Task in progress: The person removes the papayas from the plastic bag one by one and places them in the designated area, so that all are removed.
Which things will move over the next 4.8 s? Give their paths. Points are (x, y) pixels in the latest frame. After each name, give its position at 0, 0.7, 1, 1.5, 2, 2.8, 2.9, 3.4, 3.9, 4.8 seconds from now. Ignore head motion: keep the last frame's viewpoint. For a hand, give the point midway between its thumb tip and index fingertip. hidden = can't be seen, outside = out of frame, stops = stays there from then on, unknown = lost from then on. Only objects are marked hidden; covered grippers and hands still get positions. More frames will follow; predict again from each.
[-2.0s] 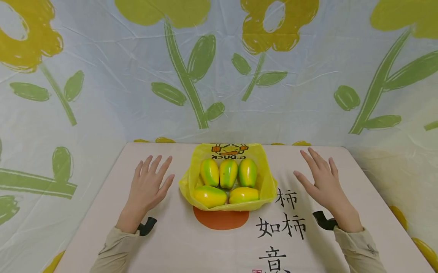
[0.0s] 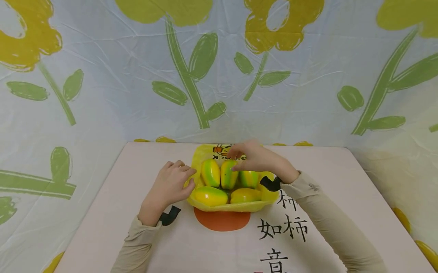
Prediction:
yellow-green papaya: (246, 196) (246, 196) (246, 196) (244, 198) (244, 197) (242, 190) (242, 188) (244, 179) (251, 176) (262, 173)
right hand: (230, 166) (235, 193) (237, 198) (239, 201) (238, 200) (237, 190) (238, 187) (241, 178) (252, 173) (270, 171)

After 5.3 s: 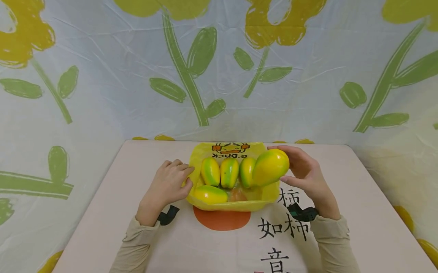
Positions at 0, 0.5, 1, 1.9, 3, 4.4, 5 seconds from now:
yellow-green papaya: (270, 168) (289, 156) (298, 152) (294, 156) (288, 162) stops
right hand: (281, 163) (300, 148) (308, 142) (301, 146) (295, 153) (293, 156) (293, 157)

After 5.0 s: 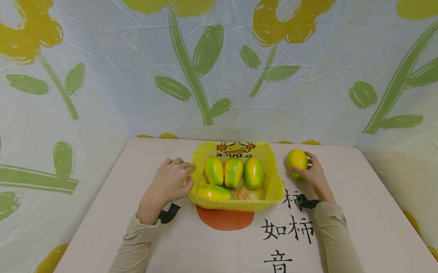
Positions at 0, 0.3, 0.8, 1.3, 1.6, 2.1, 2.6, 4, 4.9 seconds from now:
right hand: (301, 160) (301, 159) (299, 160) (301, 161) (300, 160) (302, 160) (302, 160) (313, 145) (277, 137)

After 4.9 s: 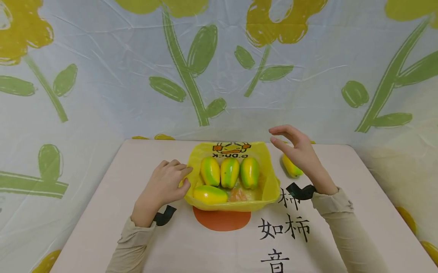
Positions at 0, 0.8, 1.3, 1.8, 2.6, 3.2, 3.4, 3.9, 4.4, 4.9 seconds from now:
yellow-green papaya: (210, 195) (210, 195) (210, 195) (210, 195) (207, 195) (209, 185) (212, 178) (219, 170) (232, 163) (257, 153)
right hand: (272, 136) (224, 151) (204, 180) (201, 195) (201, 195) (203, 185) (205, 178) (215, 165) (233, 154) (264, 140)

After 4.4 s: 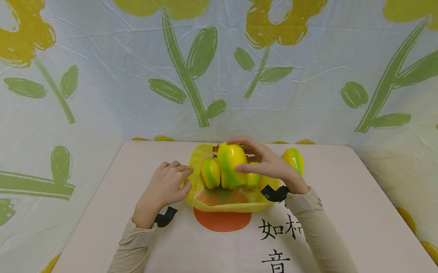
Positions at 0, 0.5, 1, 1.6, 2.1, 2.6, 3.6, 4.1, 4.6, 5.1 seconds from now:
yellow-green papaya: (232, 165) (257, 154) (265, 152) (287, 148) (308, 145) (318, 147) (317, 156) (313, 160) stops
right hand: (233, 155) (264, 141) (271, 151) (293, 148) (312, 145) (321, 146) (319, 156) (316, 160) stops

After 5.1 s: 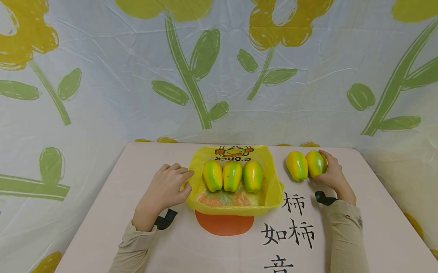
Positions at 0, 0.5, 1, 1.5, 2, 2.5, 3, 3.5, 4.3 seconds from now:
right hand: (319, 165) (319, 165) (320, 165) (320, 165) (320, 164) (326, 152) (329, 145) (334, 144) (315, 142)

